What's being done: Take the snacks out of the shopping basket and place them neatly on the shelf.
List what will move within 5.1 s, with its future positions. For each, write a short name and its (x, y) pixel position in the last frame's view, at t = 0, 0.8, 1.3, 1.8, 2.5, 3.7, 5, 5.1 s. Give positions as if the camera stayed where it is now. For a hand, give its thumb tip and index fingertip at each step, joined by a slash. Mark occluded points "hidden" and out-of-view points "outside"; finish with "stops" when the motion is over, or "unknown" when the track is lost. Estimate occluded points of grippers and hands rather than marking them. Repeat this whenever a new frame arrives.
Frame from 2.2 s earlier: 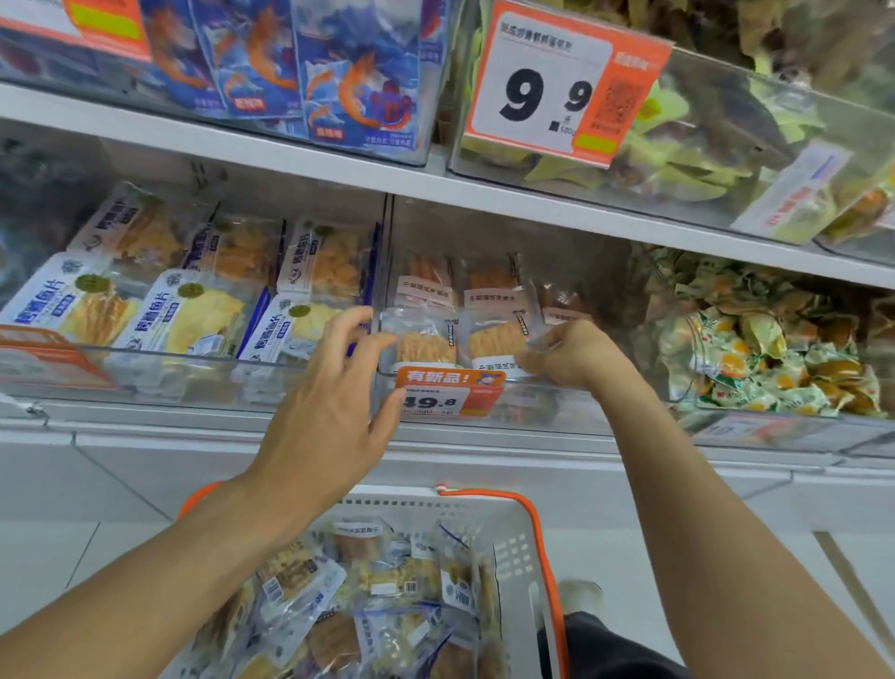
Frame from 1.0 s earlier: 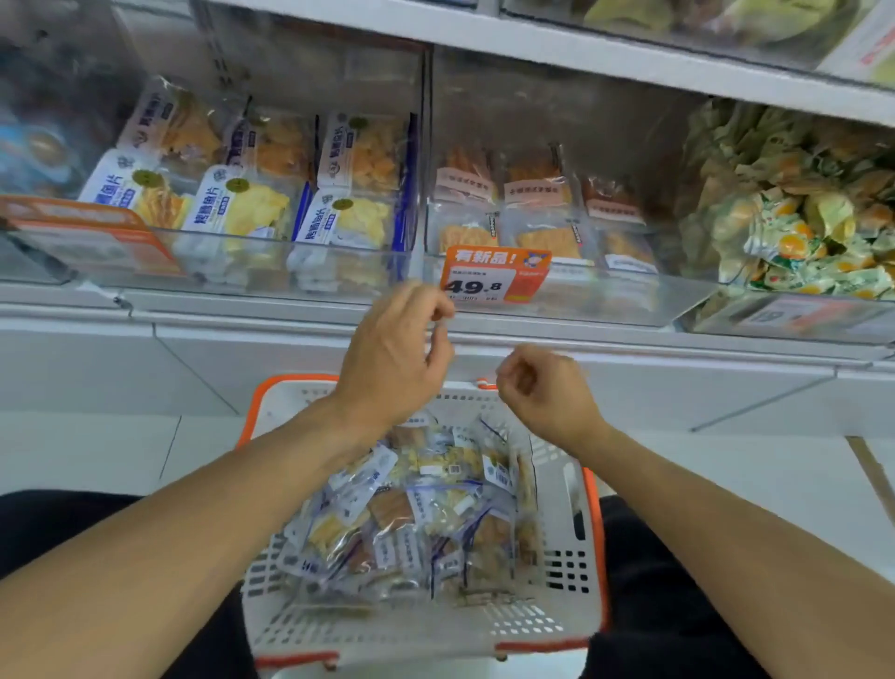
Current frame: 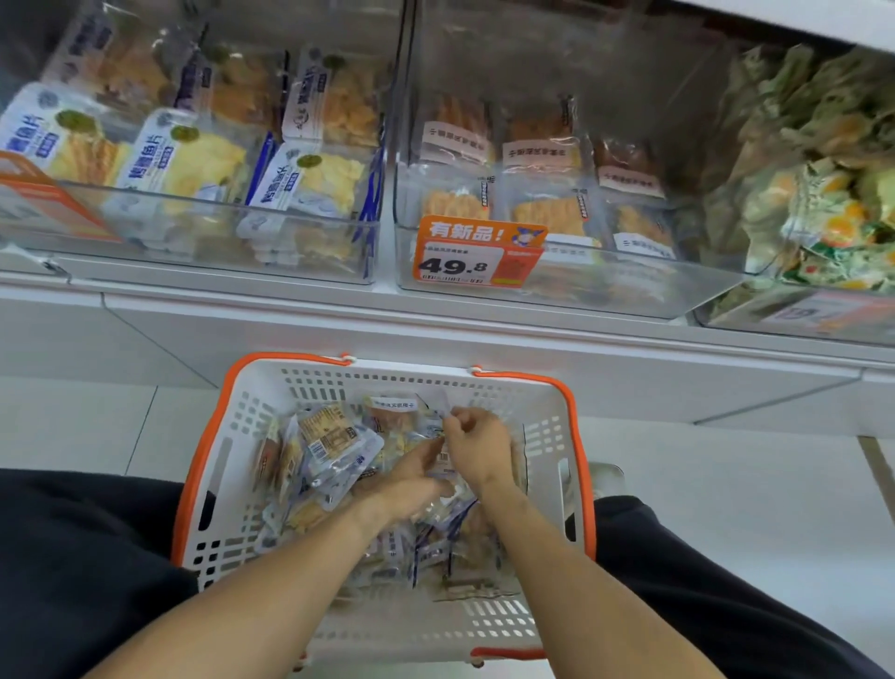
blue-and-white packet of browned fish slices: (454, 441) (346, 382) (304, 207) (321, 169) (318, 178) stops
blue-and-white packet of yellow fish slices: hidden hidden hidden hidden hidden (479, 440) (363, 286) (327, 208)
left hand: (458, 489)/(456, 444) (349, 399)/(343, 383) (266, 267)/(239, 175) (315, 174)/(296, 116) (318, 194)/(322, 198) (473, 458)/(483, 446) (338, 284)/(348, 270) (290, 212)/(303, 181)
right hand: (450, 419)/(450, 436) (378, 415)/(406, 380) (316, 297)/(393, 210) (366, 228)/(370, 175) (475, 279)/(468, 272) (488, 451)/(487, 456) (429, 327)/(407, 275) (417, 291)/(396, 217)

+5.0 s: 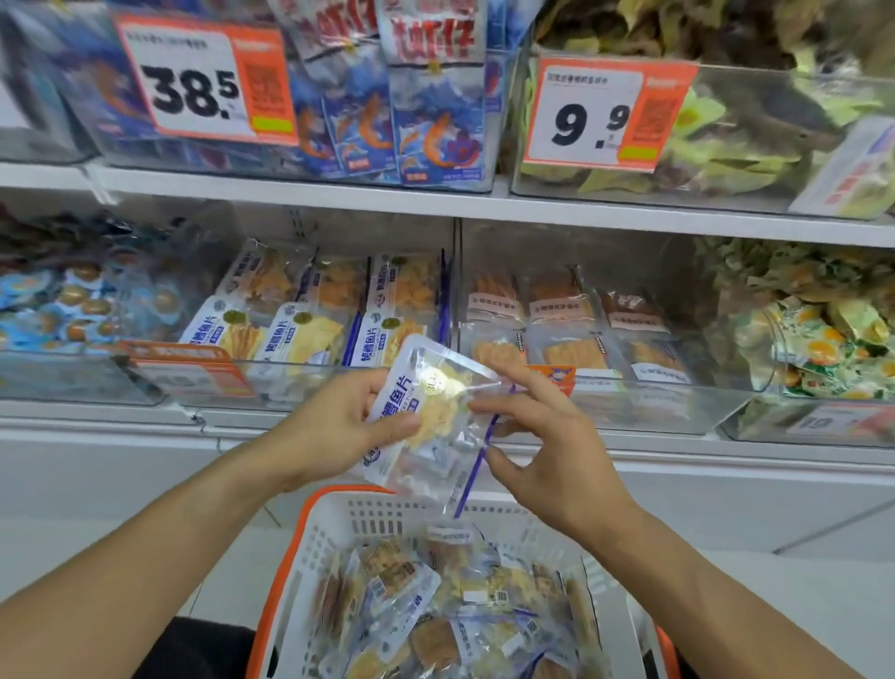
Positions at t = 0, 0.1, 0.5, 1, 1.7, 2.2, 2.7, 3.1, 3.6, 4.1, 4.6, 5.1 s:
blue-and-white packet of yellow fish slices: (434, 417) (409, 363) (321, 307) (322, 325) (308, 321) (308, 321) (308, 321) (308, 321) (308, 321) (307, 326) (306, 332) (301, 330)
blue-and-white packet of yellow fish slices: hidden hidden hidden hidden hidden (367, 620) (381, 596) (397, 540) (361, 362) (227, 311) (226, 323) (226, 323)
left hand: (419, 417)/(424, 406) (389, 369)/(396, 348) (312, 305)/(281, 282) (308, 328)/(279, 295) (376, 601)/(357, 560) (358, 608)/(362, 568) (386, 550)/(386, 518) (377, 513)/(367, 513) (287, 353)/(286, 340) (196, 370)/(191, 352) (199, 361)/(190, 350) (198, 360)/(193, 347)
right hand: (487, 447)/(469, 407) (477, 419)/(461, 367) (459, 386)/(450, 339) (451, 379)/(448, 339) (446, 560)/(438, 549) (390, 610)/(397, 614) (399, 594)/(407, 594) (408, 513)/(419, 499) (386, 398)/(404, 389) (250, 323)/(261, 322) (264, 343)/(282, 324) (271, 353)/(256, 337)

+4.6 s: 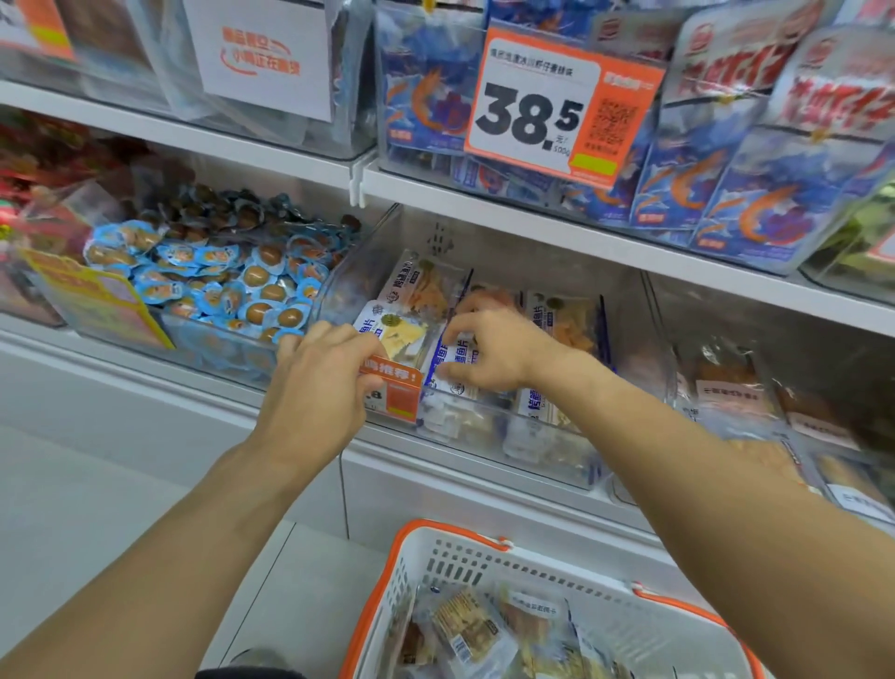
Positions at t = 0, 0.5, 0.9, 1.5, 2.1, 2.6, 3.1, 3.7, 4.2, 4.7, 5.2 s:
blue-and-white packet of yellow fish slices: (461, 361) (458, 359) (471, 367) (473, 364) (476, 357) (481, 368) stops
clear packet of orange snack with white label: hidden hidden hidden hidden hidden hidden (504, 641) (504, 628) (601, 627) (825, 511) (814, 430)
left hand: (379, 377)/(375, 364) (378, 376)/(378, 361) (376, 374)/(378, 359) (378, 373)/(380, 354) (382, 372)/(381, 351) (475, 556)/(481, 563) outside/(467, 630) (490, 603)/(506, 613) (615, 608)/(581, 611) (794, 482)/(755, 421) (691, 485)/(693, 418)
right hand: (435, 369)/(447, 351) (440, 381)/(420, 359) (456, 406)/(445, 352) (463, 399)/(474, 332) (454, 376)/(470, 315) (529, 594)/(526, 588) (498, 668)/(506, 634) (503, 677)/(496, 620) outside/(650, 654) (873, 561)/(870, 505) (829, 447)/(837, 426)

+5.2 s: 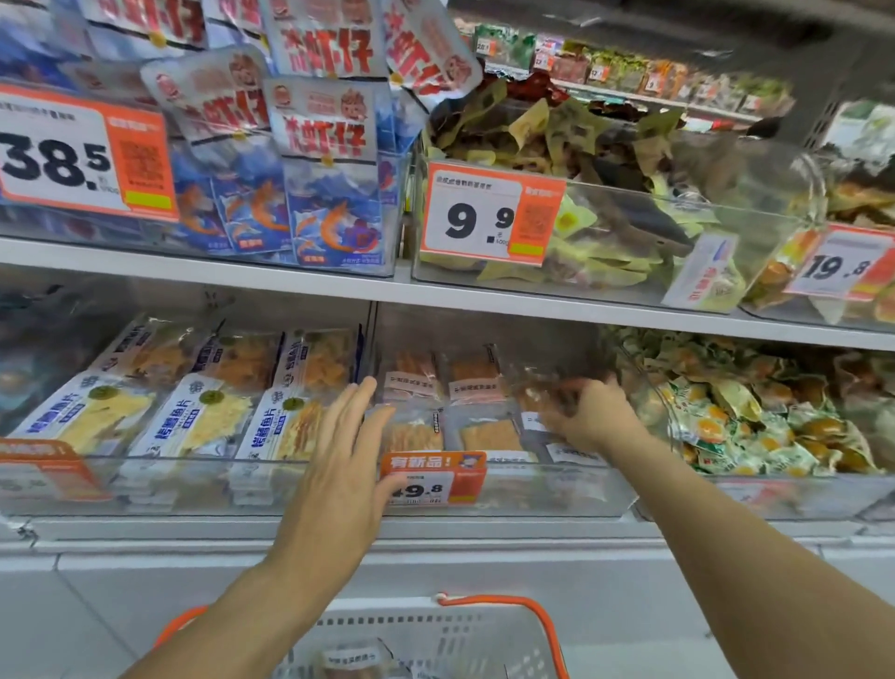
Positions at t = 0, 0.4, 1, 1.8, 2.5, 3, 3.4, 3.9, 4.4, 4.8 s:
clear packet of orange snack with white label: (538, 400) (545, 391) stops
left hand: (406, 479)/(393, 416) (405, 481)/(398, 427) (403, 467)/(393, 421) outside outside outside (314, 654)/(299, 601) (267, 644)/(282, 626) (238, 395)/(239, 387) (297, 429)/(286, 377)
right hand: (543, 412)/(554, 393) (535, 412)/(527, 374) (534, 431)/(528, 427) outside outside outside outside (357, 551)/(372, 537) (366, 446)/(362, 401) (370, 459)/(358, 403)

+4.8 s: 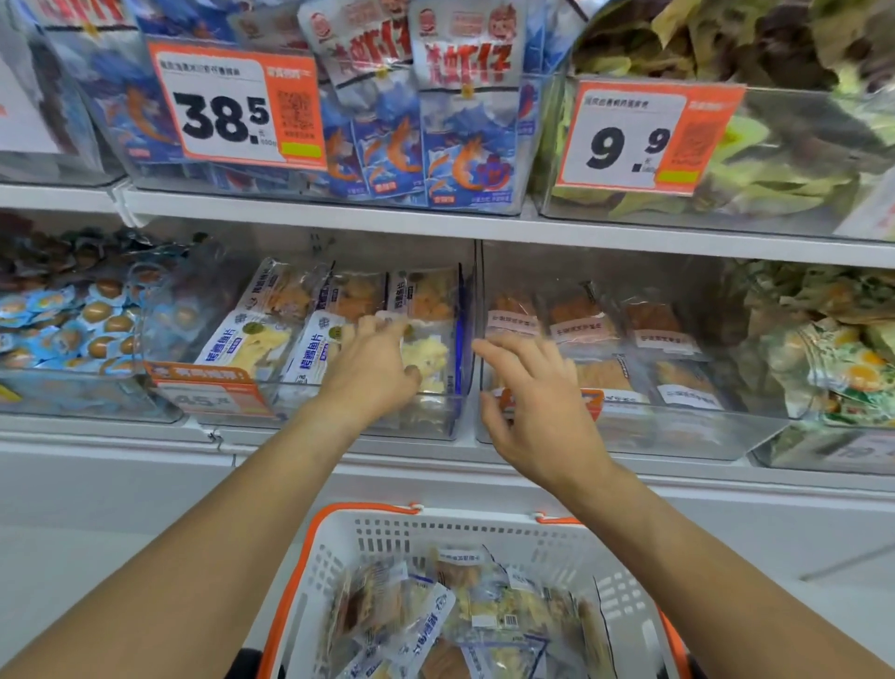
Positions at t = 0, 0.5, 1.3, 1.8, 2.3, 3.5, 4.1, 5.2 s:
clear packet of brown snack with white label: (450, 661) (450, 661) (450, 661) (445, 678) (484, 674) (653, 320) (652, 326) (650, 316)
left hand: (416, 365)/(401, 317) (410, 369)/(413, 365) outside/(412, 655) (399, 669)/outside outside/(477, 676) (682, 338)/(630, 288) (717, 390)/(692, 325) (697, 410)/(693, 419)
right hand: (489, 396)/(477, 343) (492, 420)/(480, 410) outside/(455, 657) outside outside/(491, 647) (815, 380)/(820, 361) (782, 389)/(783, 359) (810, 399)/(817, 381)

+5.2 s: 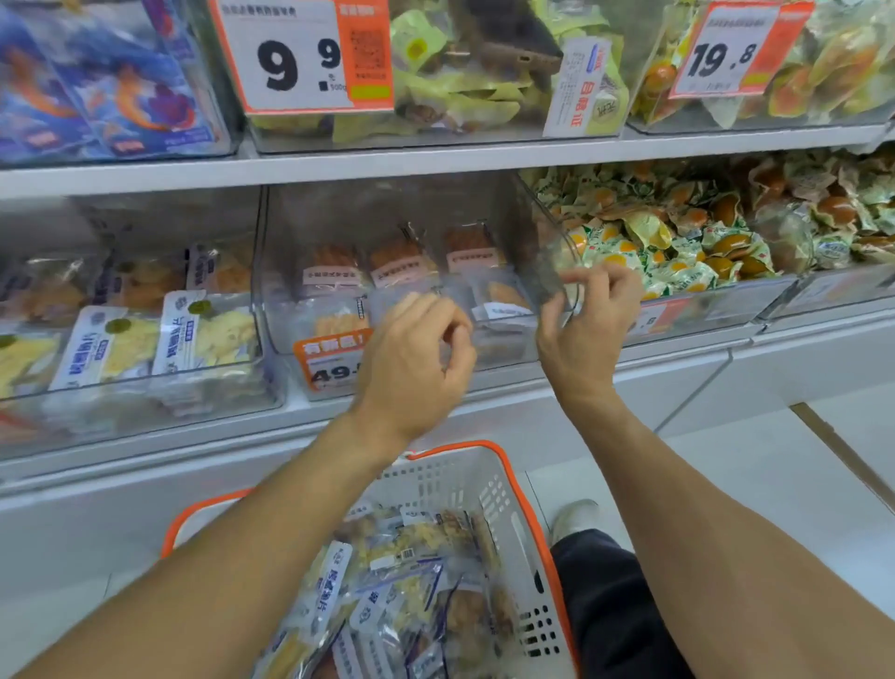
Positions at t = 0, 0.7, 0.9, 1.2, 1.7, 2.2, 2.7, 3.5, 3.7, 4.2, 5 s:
clear packet of yellow-orange strips with white label: hidden hidden hidden (440, 539) (368, 542) (337, 493) (333, 306) (327, 324) stops
left hand: (458, 327)/(458, 336) (388, 633)/(374, 567) (390, 625)/(375, 568) (385, 624)/(378, 571) (344, 538)/(339, 550) (306, 495)/(309, 477) (299, 359)/(267, 341) (305, 373)/(260, 310) (304, 372)/(260, 310) (324, 534)/(324, 538) (270, 588)/(280, 602)
right hand: (566, 296)/(568, 279) (433, 582)/(454, 527) (459, 567)/(450, 554) (431, 546)/(430, 565) (395, 511)/(392, 526) (372, 451)/(390, 464) (393, 310)/(407, 295) (374, 336)/(373, 305) (384, 319)/(373, 307) (372, 483)/(382, 472) (315, 601)/(320, 591)

